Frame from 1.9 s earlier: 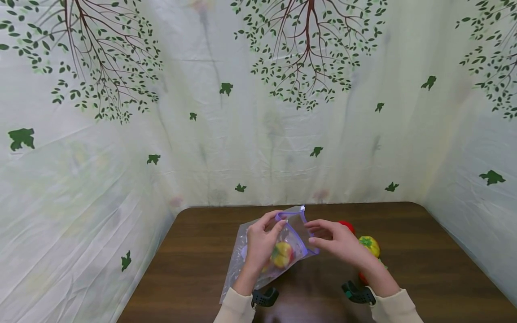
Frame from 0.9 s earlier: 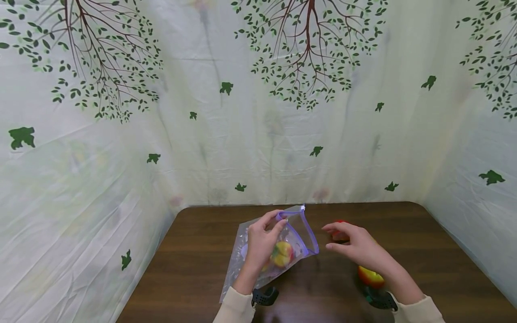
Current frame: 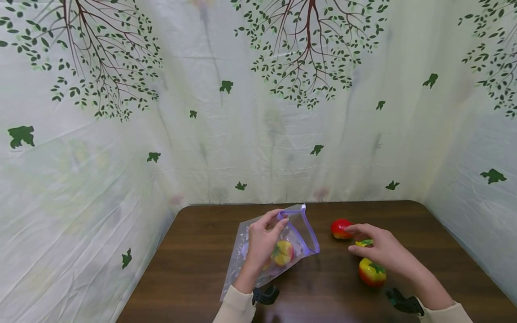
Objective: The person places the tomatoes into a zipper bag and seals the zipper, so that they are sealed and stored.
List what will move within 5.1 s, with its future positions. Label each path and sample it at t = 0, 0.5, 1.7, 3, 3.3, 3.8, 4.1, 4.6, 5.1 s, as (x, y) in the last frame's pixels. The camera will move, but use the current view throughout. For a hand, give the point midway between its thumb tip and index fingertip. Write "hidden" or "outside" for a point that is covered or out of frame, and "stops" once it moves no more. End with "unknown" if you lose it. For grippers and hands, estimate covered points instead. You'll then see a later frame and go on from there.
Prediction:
yellow-red tomato with green stem: (372, 273) (372, 273) (372, 271) (369, 276) (368, 276) (368, 275) (365, 272) (362, 268) (357, 262)
right hand: (338, 238) (349, 246) (360, 266) (357, 274) (356, 275) (355, 274) (353, 271) (349, 267) (344, 261)

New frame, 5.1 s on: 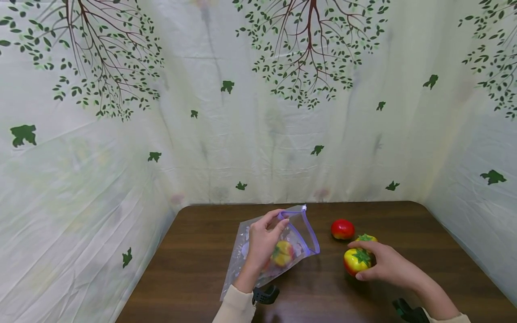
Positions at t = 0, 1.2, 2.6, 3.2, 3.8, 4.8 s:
yellow-red tomato with green stem: (357, 262) (340, 244) (321, 228) (315, 229) (311, 232) (311, 232)
right hand: (344, 261) (327, 242) (310, 225) (305, 226) (302, 232) (301, 233)

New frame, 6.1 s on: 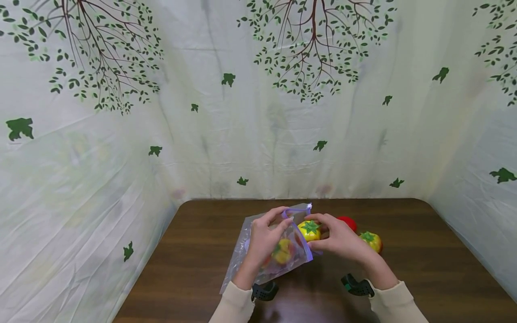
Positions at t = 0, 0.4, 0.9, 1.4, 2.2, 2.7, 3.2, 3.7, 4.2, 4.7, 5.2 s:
yellow-red tomato with green stem: (309, 232) (307, 233) (304, 237) (302, 241) (296, 245) (295, 245) (290, 239) (282, 237) (275, 235) hidden hidden
left hand: (283, 215) (283, 215) (285, 217) (288, 219) (293, 221) (292, 221) (286, 216) (281, 214) stops
right hand: (298, 232) (297, 233) (295, 237) (293, 240) (288, 240) (286, 241) (285, 233) (284, 236) (281, 236) (285, 234) (288, 234)

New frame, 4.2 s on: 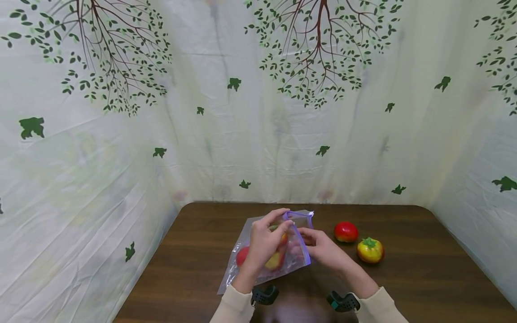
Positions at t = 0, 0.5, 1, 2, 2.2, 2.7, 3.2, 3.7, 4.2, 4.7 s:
yellow-red tomato with green stem: (277, 238) hidden hidden hidden hidden (256, 237) stops
right hand: (283, 239) (287, 237) (290, 238) (307, 228) (311, 226) (320, 220) (328, 217) (332, 218) (336, 219) (336, 222)

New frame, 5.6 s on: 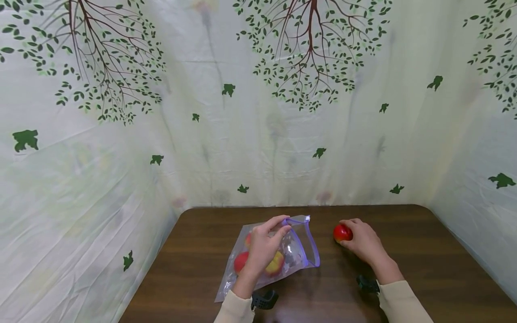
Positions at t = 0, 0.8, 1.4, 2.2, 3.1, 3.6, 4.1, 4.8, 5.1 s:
red tomato: (343, 234) (341, 236) (338, 234) (339, 235) (342, 231) (340, 229) (338, 229) (334, 230) (333, 230)

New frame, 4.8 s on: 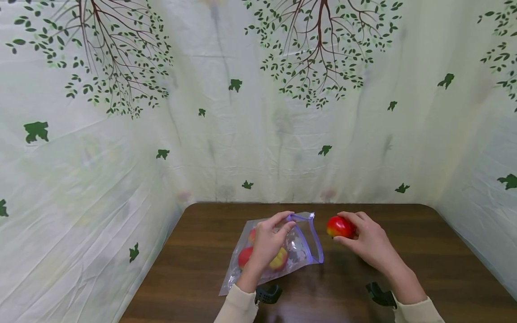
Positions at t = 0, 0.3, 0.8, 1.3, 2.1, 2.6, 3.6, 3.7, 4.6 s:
red tomato: (340, 228) (340, 228) (337, 229) (333, 230) (324, 233) (320, 235) (318, 237) stops
right hand: (328, 228) (327, 228) (325, 229) (320, 230) (312, 231) (308, 233) stops

